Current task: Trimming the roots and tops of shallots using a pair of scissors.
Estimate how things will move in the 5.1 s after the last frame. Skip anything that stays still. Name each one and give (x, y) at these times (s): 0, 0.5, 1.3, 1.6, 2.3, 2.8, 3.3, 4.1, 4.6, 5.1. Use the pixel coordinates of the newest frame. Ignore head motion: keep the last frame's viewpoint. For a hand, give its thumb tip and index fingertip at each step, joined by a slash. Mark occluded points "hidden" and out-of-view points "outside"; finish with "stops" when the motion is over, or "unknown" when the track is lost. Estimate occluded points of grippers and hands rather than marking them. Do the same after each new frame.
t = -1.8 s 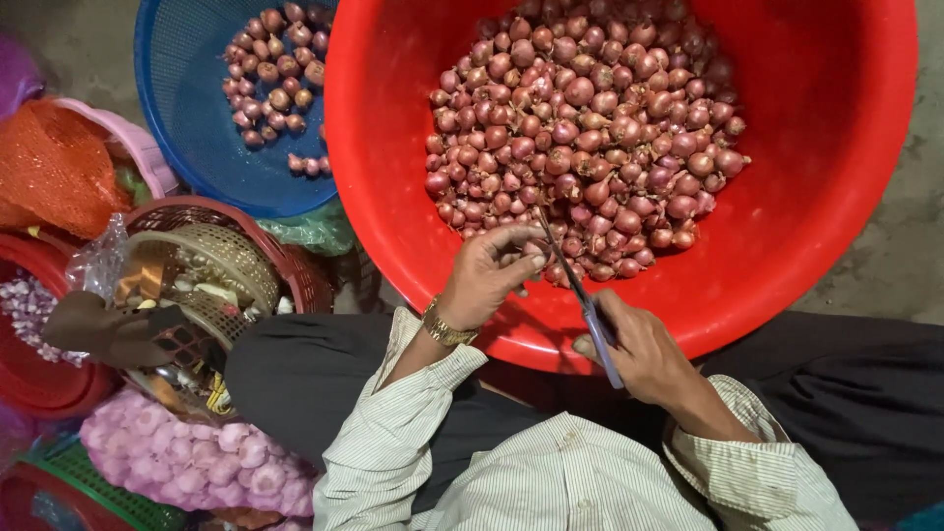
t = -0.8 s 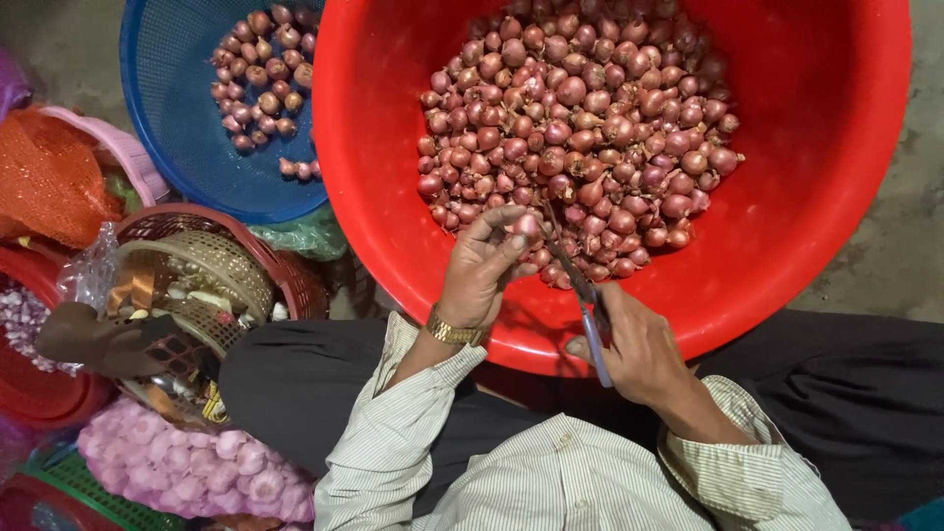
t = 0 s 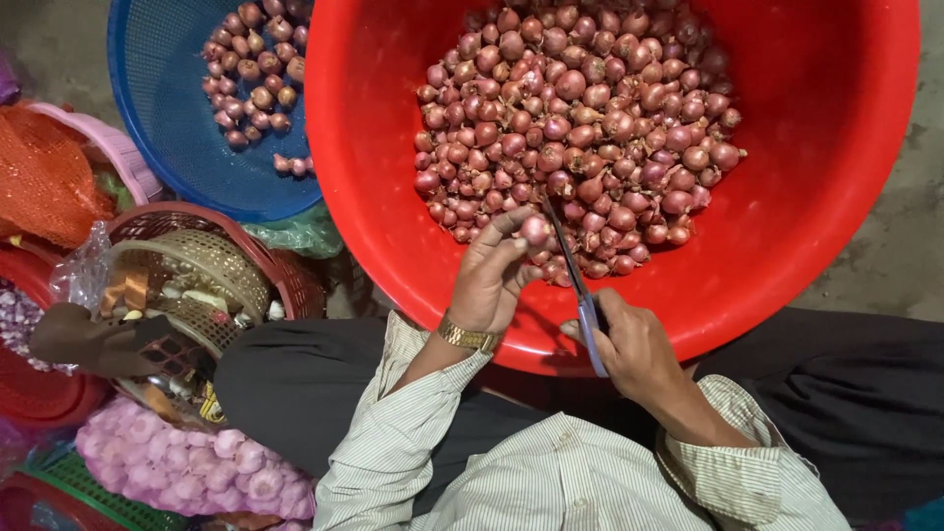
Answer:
scissors with purple handles: (581, 295) (577, 287) (681, 251) (678, 255) (583, 299) (582, 298) (578, 291) (687, 259) (703, 249) (629, 274)
copper-red shallot: hidden hidden hidden hidden (538, 263) (544, 263) (539, 231) (274, 151) (261, 162) (261, 162)
left hand: (524, 239)/(527, 209) (527, 243)/(528, 218) (557, 207)/(565, 192) (612, 211)/(607, 199) (544, 263)/(550, 245) (554, 268)/(551, 246) (524, 242)/(528, 216) (275, 147)/(294, 149) (592, 244)/(597, 227) (562, 215)/(563, 177)
right hand: (566, 327)/(589, 324) (571, 326)/(602, 298) (666, 265)/(645, 284) (656, 267)/(652, 298) (562, 349)/(593, 320) (575, 331)/(590, 338) (550, 349)/(597, 303) (666, 266)/(651, 303) (681, 257)/(666, 277) (618, 308)/(617, 310)

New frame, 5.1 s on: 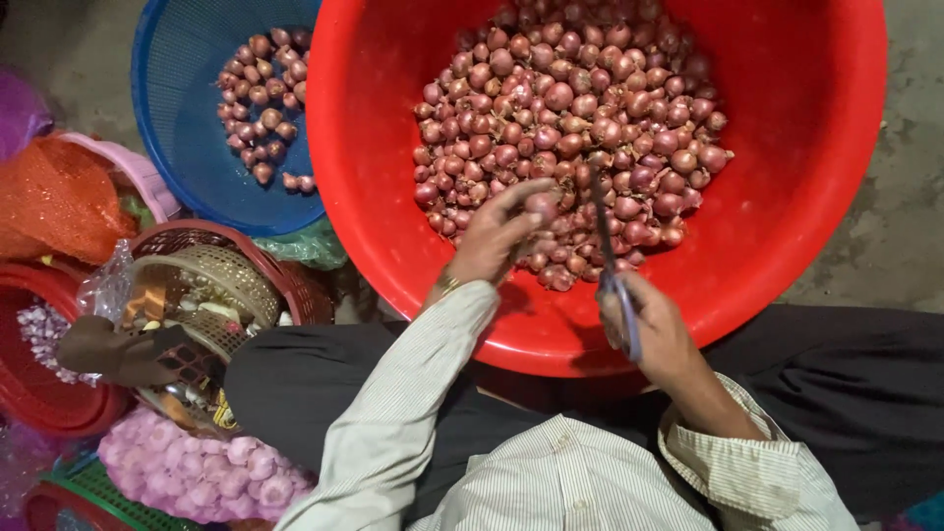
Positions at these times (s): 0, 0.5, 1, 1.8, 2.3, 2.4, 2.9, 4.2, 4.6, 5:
scissors with purple handles: (611, 271) (562, 298) (562, 298) (572, 293) (579, 294) (567, 297) (565, 295) (659, 259) (565, 292) (557, 297)
purple-pink shallot: (541, 205) (504, 249) (506, 248) (508, 249) (485, 233) (484, 231) (512, 249) hidden hidden (290, 138)
reddish shallot: hidden hidden hidden hidden hidden hidden hidden hidden (512, 236) (510, 257)
left hand: (544, 216)/(544, 179) (516, 263)/(511, 226) (506, 252)/(510, 223) (499, 241)/(513, 228) (478, 231)/(483, 215) (479, 234)/(478, 219) (506, 250)/(506, 237) (561, 267)/(568, 263) (515, 263)/(513, 213) (529, 273)/(514, 245)
right hand: (600, 305)/(601, 307) (546, 344)/(574, 324) (555, 331)/(580, 327) (558, 337)/(582, 311) (566, 338)/(577, 312) (554, 352)/(571, 314) (562, 322)/(565, 339) (626, 272)/(629, 298) (555, 337)/(585, 311) (545, 332)/(577, 331)

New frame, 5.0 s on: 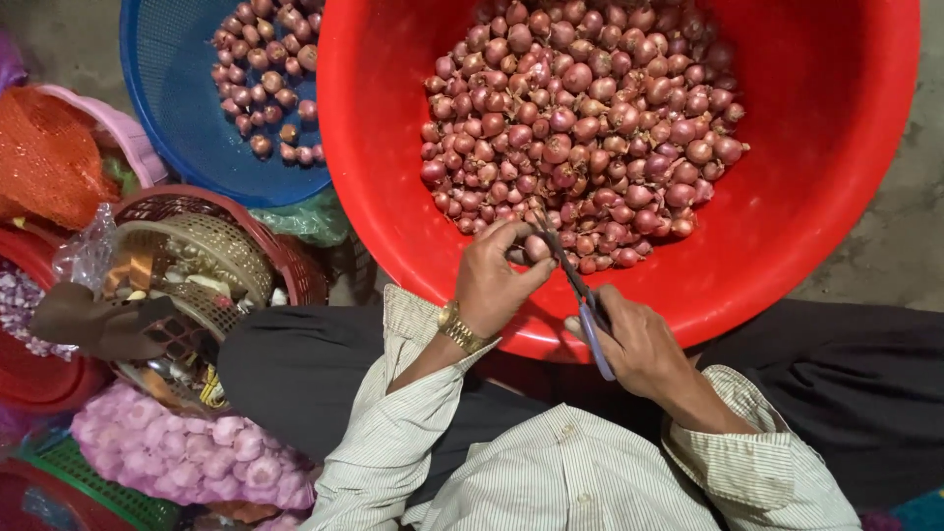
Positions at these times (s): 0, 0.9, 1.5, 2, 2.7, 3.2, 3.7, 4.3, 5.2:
scissors with purple handles: (581, 291) (589, 288) (577, 287) (577, 281) (670, 256) (720, 243) (612, 285) (585, 288) (602, 292)
reddish shallot: (535, 248) (523, 223) (528, 233) (536, 252) (269, 129) hidden hidden hidden hidden
small purple shallot: hidden hidden hidden hidden hidden hidden (546, 210) (546, 249) (523, 220)
left hand: (555, 266)/(540, 236) (515, 220)/(517, 202) (520, 227)/(533, 220) (527, 236)/(541, 255) (267, 138)/(302, 120) (579, 260)/(581, 251) (544, 219)/(547, 185) (542, 243)/(542, 236) (509, 206)/(517, 201)
right hand: (569, 326)/(598, 326) (568, 339)/(599, 309) (565, 327)/(597, 318) (565, 325)/(598, 304) (658, 267)/(642, 292) (695, 253)/(682, 273) (603, 325)/(606, 314) (579, 327)/(602, 319) (592, 320)/(605, 308)

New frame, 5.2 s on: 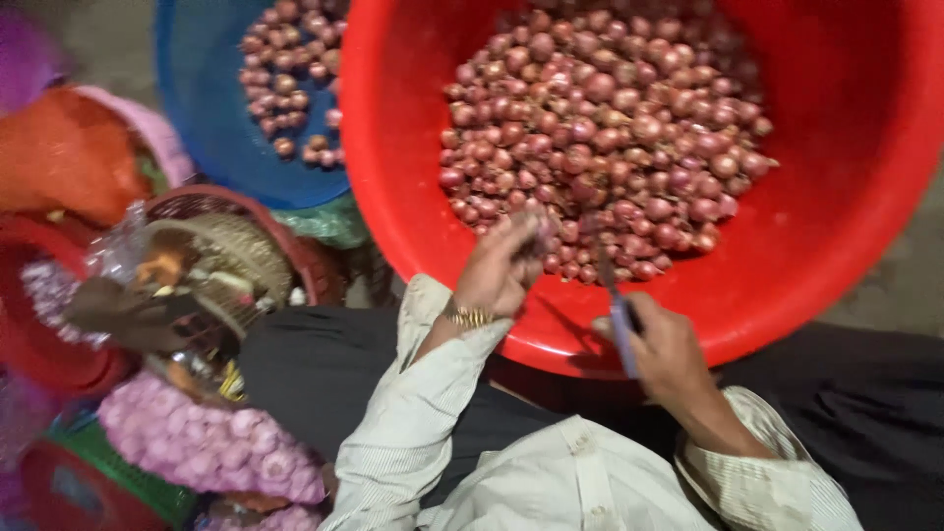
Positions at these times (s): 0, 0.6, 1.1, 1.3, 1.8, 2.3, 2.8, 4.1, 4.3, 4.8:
scissors with purple handles: (615, 301) (724, 259) (715, 267) (685, 276) (594, 304) (604, 306) (600, 299) (608, 306) (655, 276) (672, 274)
small red shallot: hidden hidden hidden hidden (532, 239) (566, 252) (546, 256) (560, 262) (585, 280) (595, 293)
small brownish shallot: hidden hidden hidden hidden hidden hidden hidden (531, 262) (557, 285) (560, 289)
left hand: (527, 211)/(534, 207) (598, 279)/(597, 274) (621, 283)/(613, 277) (607, 243)/(611, 237) (515, 241)/(523, 222) (555, 254)/(564, 235) (551, 260)/(552, 237) (569, 272)/(559, 244) (588, 291)/(589, 258) (592, 291)/(596, 271)
right hand: (604, 328)/(618, 317) (710, 271)/(687, 289) (688, 281)/(686, 313) (657, 306)/(663, 331) (585, 349)/(600, 323) (599, 337)/(604, 336) (579, 343)/(606, 317) (590, 338)/(608, 335) (601, 320)/(620, 296) (624, 304)/(638, 295)

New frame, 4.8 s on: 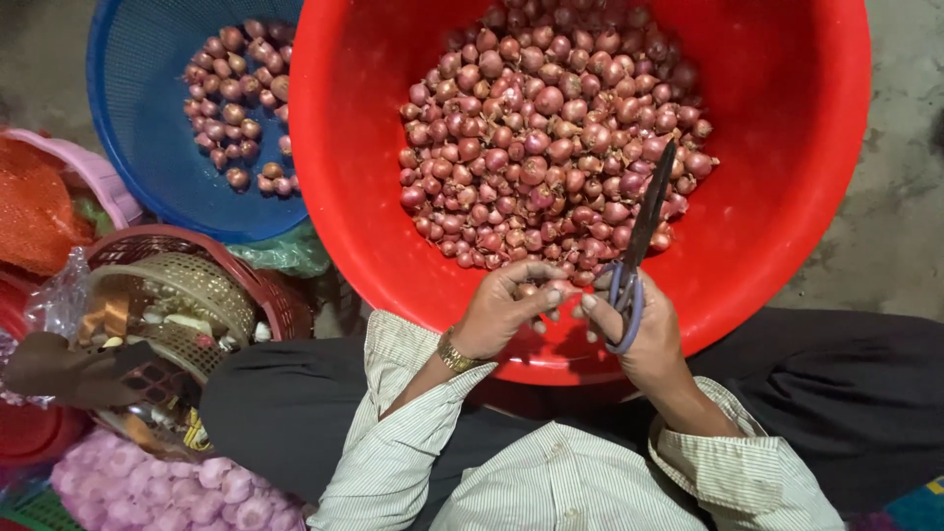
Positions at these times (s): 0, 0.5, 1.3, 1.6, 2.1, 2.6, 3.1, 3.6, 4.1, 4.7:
scissors with purple handles: (628, 265) (566, 308) (585, 286) (581, 287) (571, 291) (568, 298) (567, 305) (615, 268) (636, 256) (660, 255)
small red shallot: (559, 291) (517, 262) (463, 205) hidden hidden hidden hidden hidden hidden hidden
small brownish shallot: (525, 291) (488, 268) (385, 231) (345, 216) (501, 233) (501, 242) (508, 248) (541, 262) (573, 295) (574, 285)
left hand: (556, 289)/(558, 269) (517, 261)/(515, 246) (450, 216)/(459, 195) (324, 191)/(336, 180) (506, 245)/(500, 203) (510, 258)/(504, 224) (517, 263)/(508, 236) (528, 254)/(549, 261) (563, 286)/(585, 276) (570, 294)/(590, 266)
right hand: (587, 299)/(599, 289) (551, 348)/(568, 331) (574, 308)/(583, 336) (567, 311)/(575, 327) (559, 323)/(573, 338) (547, 347)/(579, 316) (554, 340)/(577, 334) (576, 306)/(586, 297) (583, 302)/(596, 277) (602, 286)/(616, 271)

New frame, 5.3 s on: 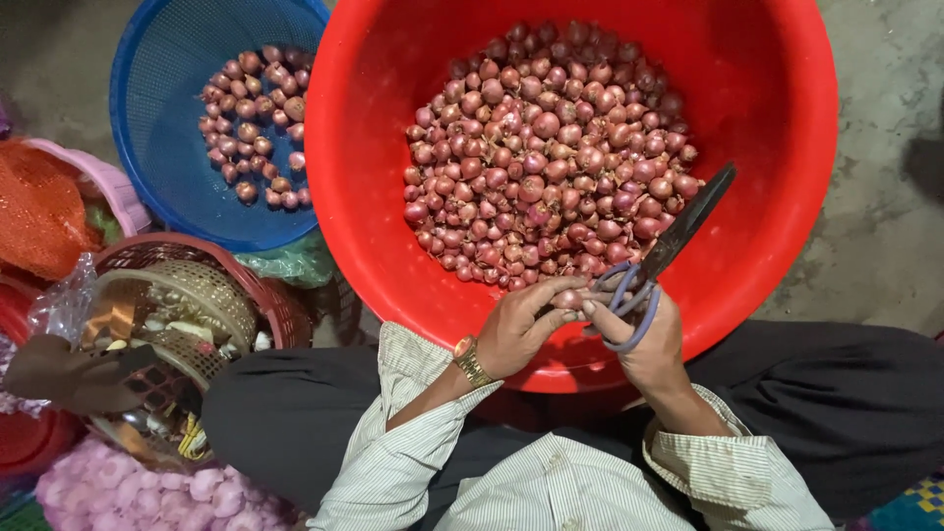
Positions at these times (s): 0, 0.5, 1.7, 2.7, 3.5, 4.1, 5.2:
scissors with purple handles: (645, 274) (649, 271) (640, 290) (605, 367) (568, 318) (563, 309) (568, 305)
small brownish shallot: (568, 299) (502, 264) hidden hidden hidden hidden hidden
left hand: (576, 315)/(586, 281) (493, 249)/(502, 269) (547, 288)/(544, 262) (534, 179)/(538, 175) (513, 279)/(510, 239) (532, 283)/(523, 251) (523, 269)/(523, 236)
right hand: (587, 303)/(605, 286) (603, 304)/(614, 289) (604, 327)/(610, 324) (582, 420)/(580, 412) (556, 367)/(574, 339) (549, 340)/(576, 349) (562, 337)/(586, 335)

